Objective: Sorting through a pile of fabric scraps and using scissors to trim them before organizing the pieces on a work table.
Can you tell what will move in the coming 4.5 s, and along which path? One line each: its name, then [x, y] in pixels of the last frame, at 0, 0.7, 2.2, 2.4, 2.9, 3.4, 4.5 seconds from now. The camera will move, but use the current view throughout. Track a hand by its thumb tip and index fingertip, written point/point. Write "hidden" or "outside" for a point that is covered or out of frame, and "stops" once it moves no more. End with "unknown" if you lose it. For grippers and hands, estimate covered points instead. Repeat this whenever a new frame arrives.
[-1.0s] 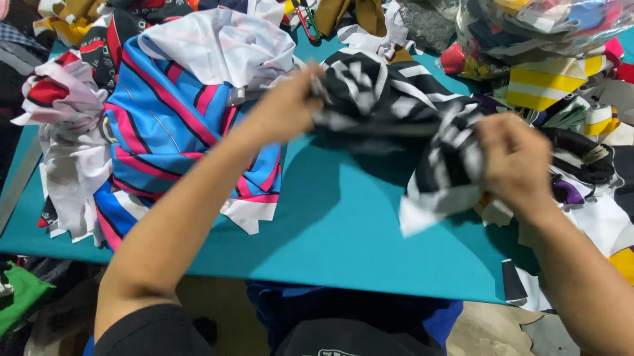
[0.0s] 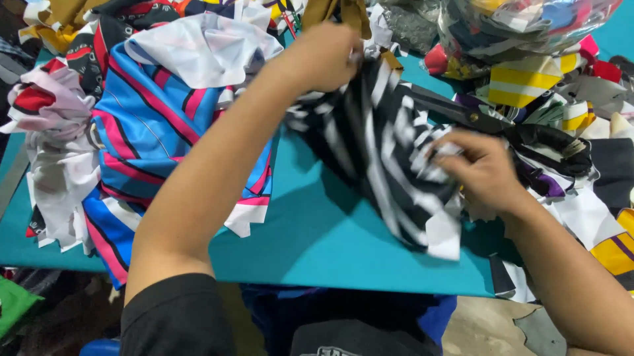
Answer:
black and white striped fabric: [381, 143] [397, 113] [386, 90] [387, 93] [383, 94] [385, 140] [378, 145]
left hand: [347, 74]/[355, 61] [355, 116]/[339, 124] [369, 113]/[350, 131] [376, 121]/[367, 130] [370, 158]/[367, 159] [372, 162]/[381, 153] [386, 169]/[394, 120]
right hand: [438, 160]/[430, 156] [431, 153]/[430, 148] [437, 173]/[453, 131] [398, 173]/[395, 163] [430, 142]/[423, 138] [503, 149]/[515, 119] unknown

